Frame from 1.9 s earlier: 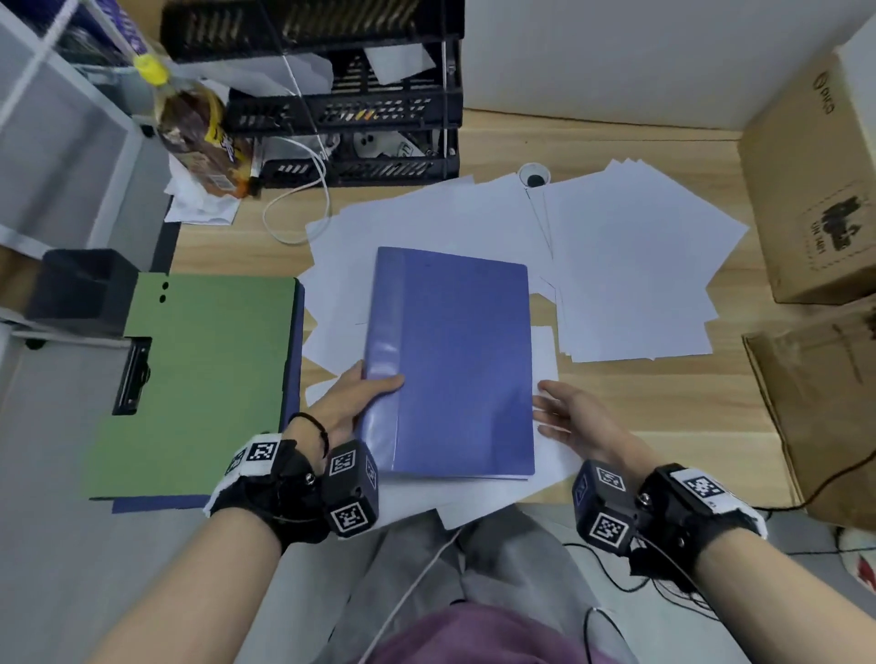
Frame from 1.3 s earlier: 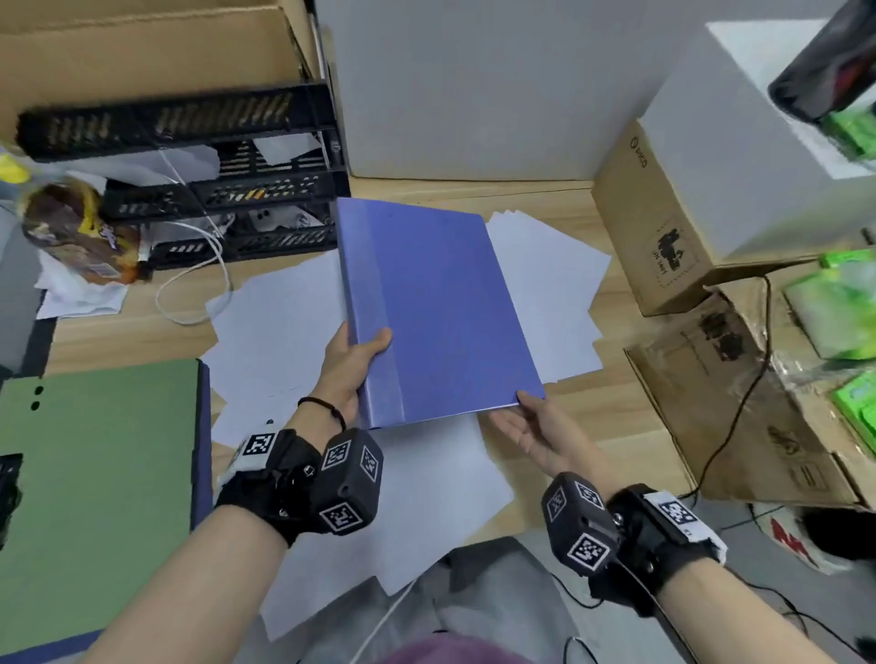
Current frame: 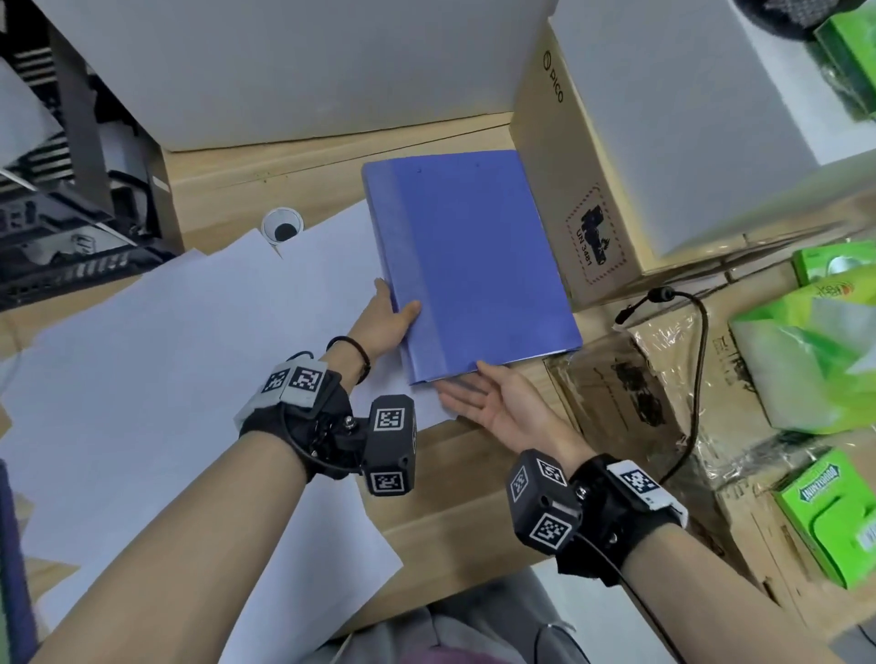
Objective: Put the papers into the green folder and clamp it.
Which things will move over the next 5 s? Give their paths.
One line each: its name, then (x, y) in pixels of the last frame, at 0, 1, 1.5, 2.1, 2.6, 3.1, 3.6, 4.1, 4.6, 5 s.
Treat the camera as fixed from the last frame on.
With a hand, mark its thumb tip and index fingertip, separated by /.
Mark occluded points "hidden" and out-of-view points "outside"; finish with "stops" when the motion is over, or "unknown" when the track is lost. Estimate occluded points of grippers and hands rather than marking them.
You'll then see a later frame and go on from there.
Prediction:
stack of white papers: (349, 281) (349, 281) (355, 307) (294, 332) (168, 442) (157, 577) (150, 585) (236, 585) (248, 570) (252, 542)
left hand: (419, 300)/(399, 285) (291, 350)/(293, 327) (367, 323)/(360, 310) (302, 334)/(298, 315) (142, 447)/(117, 415) (99, 596)/(108, 549) (93, 551)/(112, 515) (141, 557)/(125, 494) (196, 525)/(206, 497) (211, 527)/(213, 503)
right hand: (474, 361)/(457, 358) (389, 347)/(400, 289) (394, 347)/(399, 289) (414, 355)/(403, 285) (356, 360)/(357, 337) (272, 474)/(271, 458) (239, 499)/(274, 465) (364, 503)/(361, 486) (355, 484)/(357, 476) (347, 480)/(357, 460)

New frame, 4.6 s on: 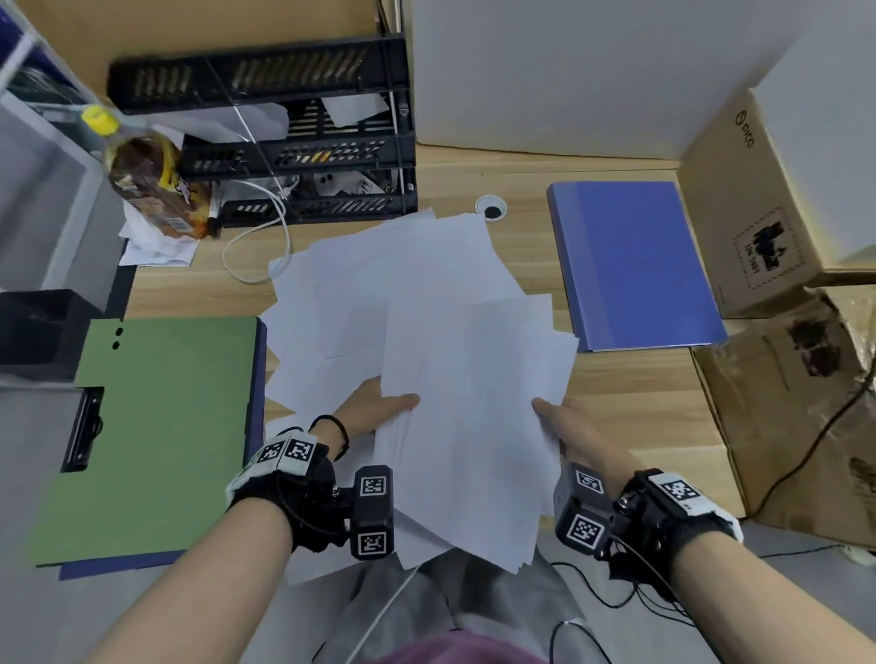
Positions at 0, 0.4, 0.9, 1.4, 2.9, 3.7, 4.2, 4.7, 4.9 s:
stack of white papers: (472, 424) (478, 406) (462, 273) (421, 308) (411, 307) (372, 348) (397, 366) (417, 330) (497, 244)
left hand: (420, 392)/(419, 381) (432, 396)/(429, 383) (387, 319)/(377, 296) (357, 334)/(354, 308) (341, 286)/(344, 265) (267, 317)/(271, 301) (301, 365)/(294, 342) (261, 343)/(272, 338) (306, 338)/(308, 334)
right hand: (535, 401)/(527, 402) (528, 397)/(528, 390) (519, 301)/(522, 281) (462, 335)/(467, 290) (484, 289)/(468, 295) (491, 363)/(483, 356) (500, 360)/(487, 340) (532, 320)/(519, 320) (562, 313)/(562, 309)

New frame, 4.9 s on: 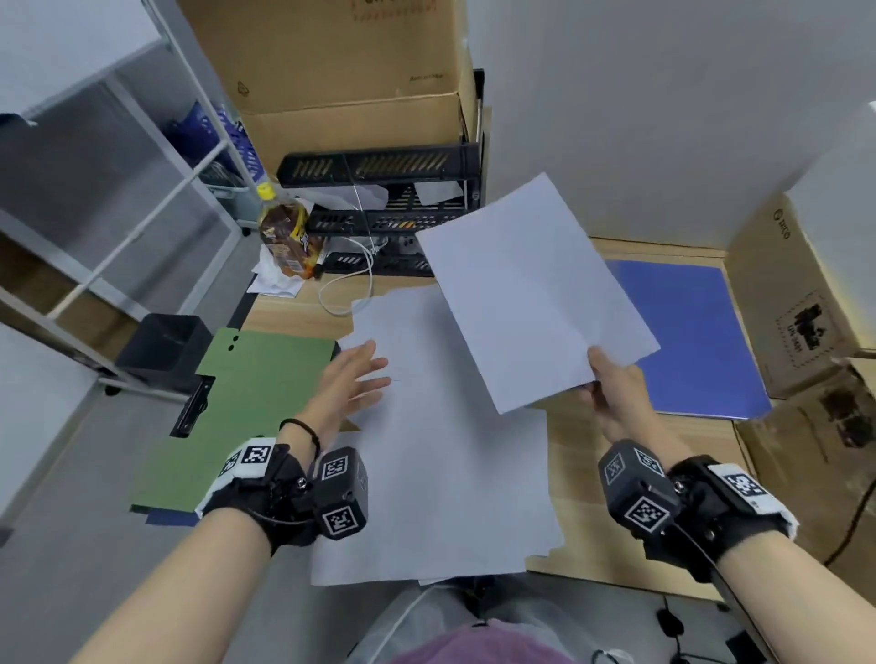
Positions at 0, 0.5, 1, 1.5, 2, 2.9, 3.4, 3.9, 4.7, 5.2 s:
green clipboard folder: (246, 408) (246, 408) (246, 408) (246, 408) (222, 417) (266, 380) (430, 409) (443, 394) (470, 456) (338, 390)
stack of white papers: (534, 292) (454, 383) (441, 430) (385, 427) (307, 411) (371, 361) (502, 380) (518, 410) (467, 351) (384, 424)
left hand: (373, 343)/(375, 345) (412, 393)/(413, 380) (360, 408)/(360, 424) (247, 439)/(249, 454) (184, 436)/(176, 430) (240, 393)/(234, 394) (413, 421)/(407, 409) (441, 412)/(437, 423) (423, 392)/(433, 385) (280, 405)/(298, 410)
right hand: (586, 352)/(585, 347) (549, 373)/(532, 386) (484, 431)/(480, 427) (417, 421)/(420, 424) (334, 411)/(337, 417) (391, 370)/(397, 366) (536, 386)/(533, 383) (555, 408)/(547, 403) (480, 355)/(467, 348) (420, 421)/(424, 428)

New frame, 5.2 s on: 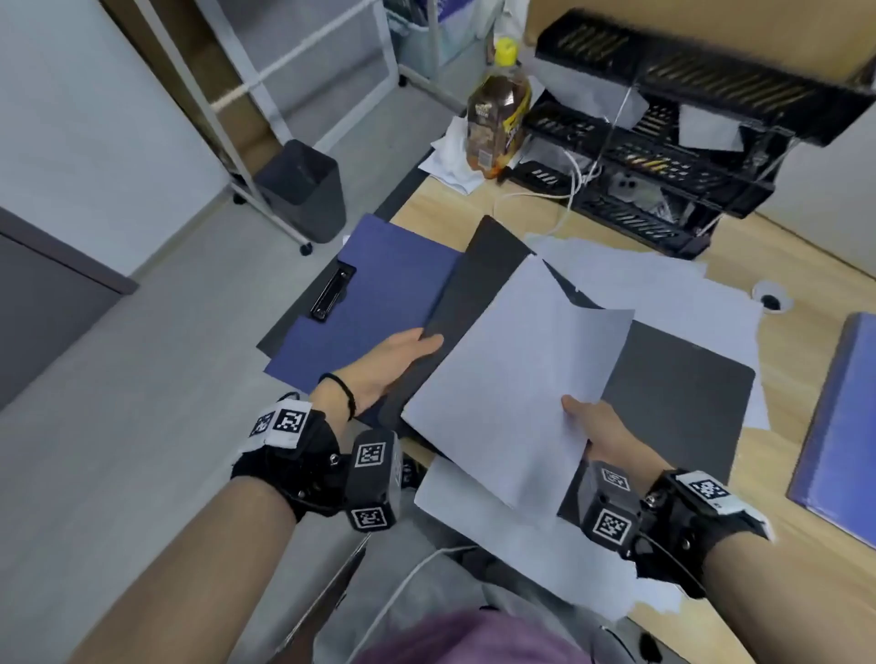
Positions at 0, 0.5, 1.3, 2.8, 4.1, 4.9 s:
green clipboard folder: (547, 370) (456, 338) (560, 377) (560, 377) (560, 377) (495, 369)
stack of white papers: (517, 383) (552, 388) (706, 498) (658, 420) (653, 428) (617, 395)
left hand: (443, 331)/(452, 339) (363, 325)/(352, 328) (547, 383)/(522, 362) (544, 382)/(544, 349) (549, 386)/(541, 351) (386, 345)/(368, 326)
right hand: (561, 403)/(557, 408) (592, 407)/(587, 419) (720, 506)/(707, 508) (662, 419)/(649, 409) (657, 438)/(643, 423) (539, 385)/(552, 382)

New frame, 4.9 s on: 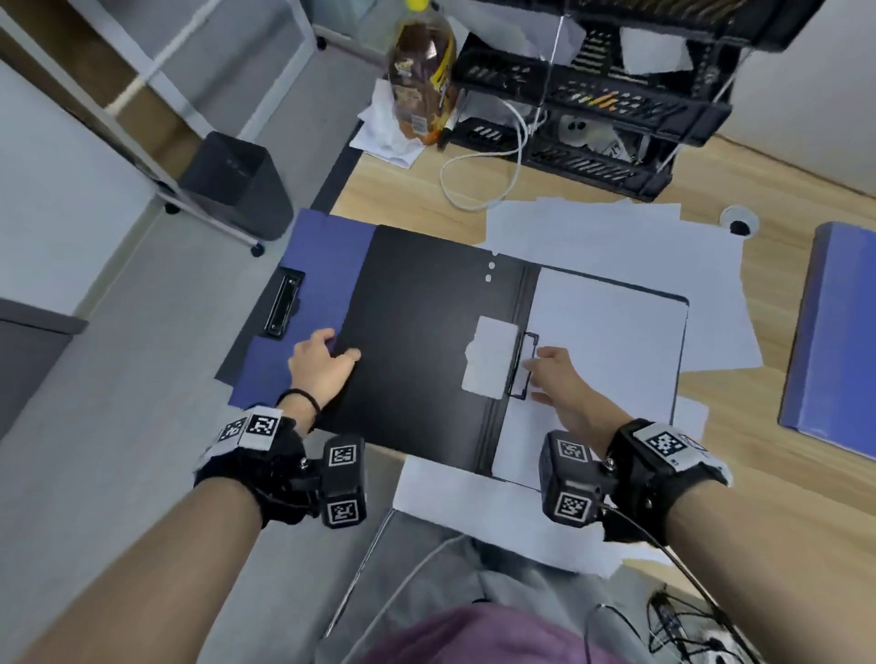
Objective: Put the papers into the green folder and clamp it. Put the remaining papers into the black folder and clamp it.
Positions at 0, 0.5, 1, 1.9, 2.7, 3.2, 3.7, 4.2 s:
green clipboard folder: (472, 356) (475, 340) (594, 390) (734, 340) (870, 338) outside stops
loose pile of white papers: (630, 253) (630, 253) (630, 253) (630, 253) (630, 253) (630, 253) (630, 253) (564, 398)
left hand: (355, 351)/(331, 333) (388, 268)/(436, 266) (527, 324)/(525, 326) (726, 304)/(711, 302) (785, 363)/(791, 318) (785, 377)/(777, 311) (505, 384)/(470, 309) (504, 388)/(482, 320)
right hand: (521, 362)/(534, 354) (556, 251)/(518, 268) (709, 388)/(708, 384) (793, 411)/(779, 416) (835, 435)/(813, 428) (816, 412)/(798, 411) (685, 395)/(690, 387) (629, 437)/(642, 425)

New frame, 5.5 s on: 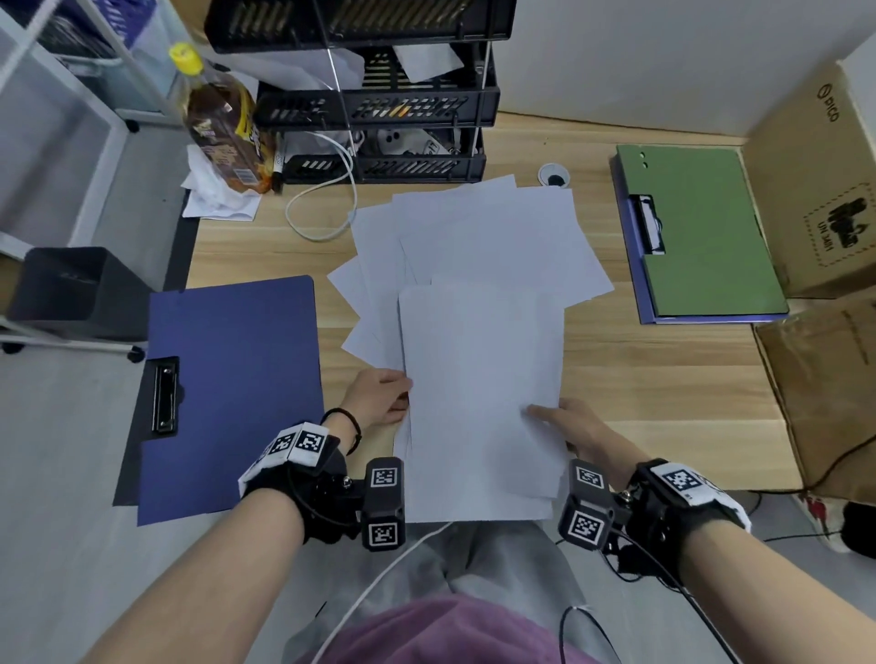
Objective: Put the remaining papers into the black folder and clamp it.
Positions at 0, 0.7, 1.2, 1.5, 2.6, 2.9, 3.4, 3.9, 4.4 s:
loose pile of white papers: (479, 376) (506, 367) (497, 316) (470, 301) (483, 357) (463, 350) (461, 357) (466, 361) (454, 363)
left hand: (411, 383)/(412, 386) (448, 373)/(440, 378) (415, 281)/(407, 269) (425, 266)/(396, 255) (427, 343)/(428, 330) (358, 338)/(366, 325) (358, 339)/(355, 329) (387, 336)/(354, 318) (389, 350)/(392, 335)
right hand: (527, 410)/(527, 413) (570, 389)/(562, 377) (595, 287)/(585, 293) (539, 233)/(533, 238) (532, 317)/(513, 314) (509, 276)/(503, 254) (506, 313)/(504, 262) (495, 290)/(471, 286) (439, 300)/(432, 275)

